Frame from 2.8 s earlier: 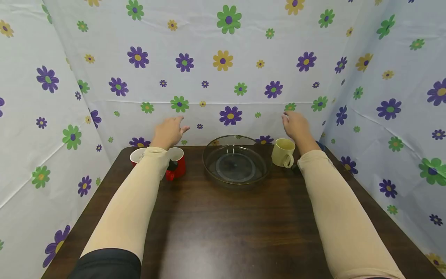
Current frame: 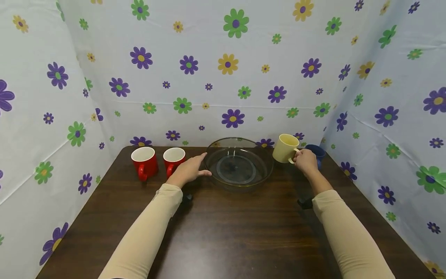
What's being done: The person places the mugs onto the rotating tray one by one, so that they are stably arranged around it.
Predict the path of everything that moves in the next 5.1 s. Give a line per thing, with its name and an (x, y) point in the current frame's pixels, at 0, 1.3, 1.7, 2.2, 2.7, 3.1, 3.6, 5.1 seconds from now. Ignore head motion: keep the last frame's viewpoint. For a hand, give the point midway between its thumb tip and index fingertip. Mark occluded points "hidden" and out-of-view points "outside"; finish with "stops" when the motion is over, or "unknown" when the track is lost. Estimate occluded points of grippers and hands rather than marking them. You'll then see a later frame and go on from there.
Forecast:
yellow mug: (285, 149) (282, 142) (277, 142) (268, 138) (261, 135) (257, 134) (249, 135) (230, 143)
right hand: (298, 157) (302, 146) (295, 144) (286, 140) (279, 136) (275, 136) (266, 136) (246, 143)

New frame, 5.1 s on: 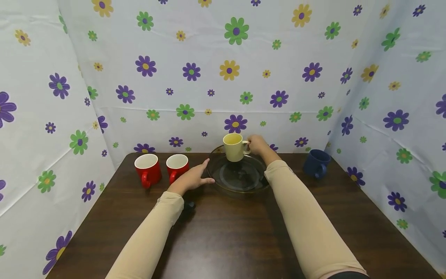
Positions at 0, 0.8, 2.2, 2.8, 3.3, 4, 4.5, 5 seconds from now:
right hand: (249, 147) (248, 151) (310, 148) (328, 167) (329, 171) (327, 170) (326, 167) (324, 165)

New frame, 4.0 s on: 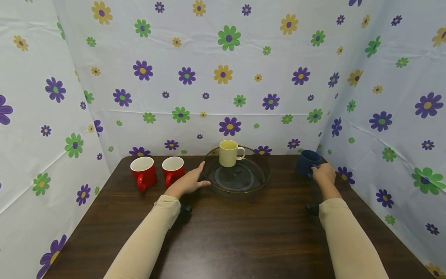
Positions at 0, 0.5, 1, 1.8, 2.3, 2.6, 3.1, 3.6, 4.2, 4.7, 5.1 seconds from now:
dark blue mug: (307, 163) (308, 161) (305, 158) (303, 151) (297, 148) (293, 146) (289, 147) (285, 146) (279, 146) (274, 146) (269, 145)
right hand: (318, 170) (317, 167) (315, 165) (313, 159) (307, 156) (304, 153) (300, 151) (295, 149) (289, 150) (284, 150) (279, 149)

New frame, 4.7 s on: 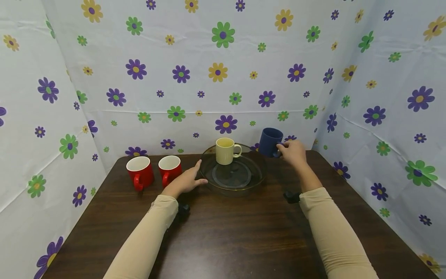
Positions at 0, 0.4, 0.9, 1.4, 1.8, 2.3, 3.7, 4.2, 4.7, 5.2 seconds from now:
dark blue mug: (270, 143) (265, 143) (259, 143) (254, 146) (251, 149) (248, 153) (243, 158) stops
right hand: (280, 147) (275, 146) (268, 147) (262, 150) (258, 154) (255, 158) (246, 166) (255, 159) (262, 162) (263, 163)

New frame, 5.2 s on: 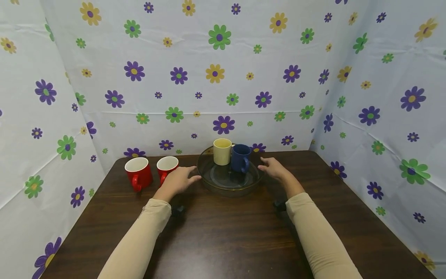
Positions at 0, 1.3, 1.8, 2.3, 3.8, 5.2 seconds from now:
red mug with white inside: (167, 169) (169, 171) (168, 170) (171, 171) (177, 167) (186, 161)
left hand: (197, 174) (165, 183) (162, 183) (163, 182) (168, 176) (175, 169)

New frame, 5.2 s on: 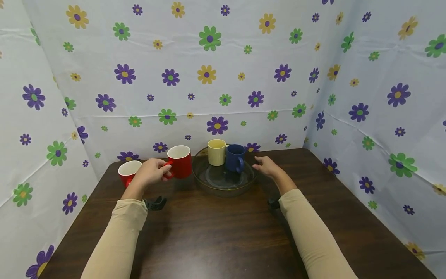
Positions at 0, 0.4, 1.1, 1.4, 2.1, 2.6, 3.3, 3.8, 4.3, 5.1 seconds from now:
red mug with white inside: (180, 162) (181, 160) (187, 159) (191, 159) (197, 159) (201, 160) (206, 160) (213, 162) (217, 164) (224, 168)
left hand: (169, 170) (170, 168) (175, 167) (178, 167) (183, 167) (186, 168) (192, 167) (198, 168) (203, 169) (211, 172)

